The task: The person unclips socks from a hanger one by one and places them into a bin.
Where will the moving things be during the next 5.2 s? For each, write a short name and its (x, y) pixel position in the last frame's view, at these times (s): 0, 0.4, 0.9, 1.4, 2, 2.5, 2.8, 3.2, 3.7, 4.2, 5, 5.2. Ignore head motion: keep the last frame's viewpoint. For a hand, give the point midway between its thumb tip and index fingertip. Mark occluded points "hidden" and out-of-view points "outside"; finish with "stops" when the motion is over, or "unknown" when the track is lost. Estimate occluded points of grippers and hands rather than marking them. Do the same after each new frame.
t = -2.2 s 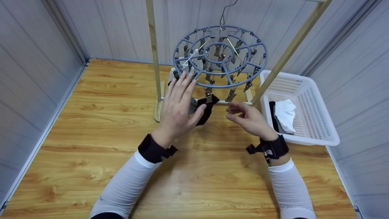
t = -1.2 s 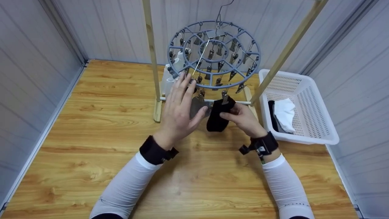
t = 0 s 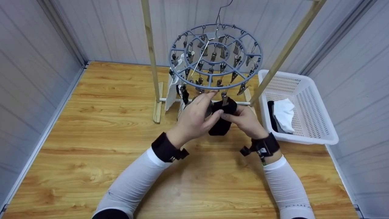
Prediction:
black sock: (222, 118) (222, 119) (223, 119) (224, 119) (227, 119) (229, 121) (230, 121) (233, 119) (234, 118) (235, 118) (242, 116) (244, 114)
left hand: (218, 100) (224, 94) (227, 94) (229, 95) (228, 95) (226, 95) (225, 96) (224, 96) (221, 95) (199, 91) (197, 91) (196, 91)
right hand: (219, 112) (219, 112) (220, 113) (221, 113) (222, 113) (224, 117) (226, 117) (229, 115) (230, 115) (232, 116) (239, 113) (241, 112)

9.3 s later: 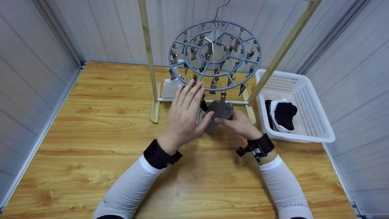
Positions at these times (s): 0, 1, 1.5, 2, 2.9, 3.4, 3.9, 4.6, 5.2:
gray sock: (219, 114) (221, 114) (218, 119) (217, 120) (218, 121) (224, 125) (233, 122) (236, 121) (236, 120)
left hand: (206, 98) (218, 101) (221, 96) (222, 98) (221, 100) (222, 99) (220, 99) (215, 98) (188, 85)
right hand: (213, 114) (216, 115) (215, 117) (215, 118) (217, 120) (223, 125) (231, 121) (235, 120) (235, 120)

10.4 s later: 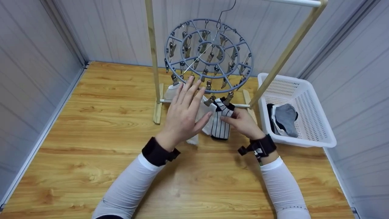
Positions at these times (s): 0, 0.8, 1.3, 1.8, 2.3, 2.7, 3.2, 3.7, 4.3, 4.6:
round blue clip hanger: (209, 55) (215, 57) (216, 57) (214, 57) (215, 58) stops
black-and-white striped sock: (222, 120) (223, 124) (221, 126) (220, 127) (219, 127) (219, 128) (220, 129) (229, 130) (248, 125) (250, 124)
left hand: (206, 99) (220, 113) (221, 101) (224, 99) (223, 105) (224, 104) (223, 102) (222, 101) (220, 101) (219, 99)
right hand: (219, 114) (222, 119) (216, 117) (215, 121) (215, 120) (214, 121) (215, 123) (228, 127) (246, 123) (249, 122)

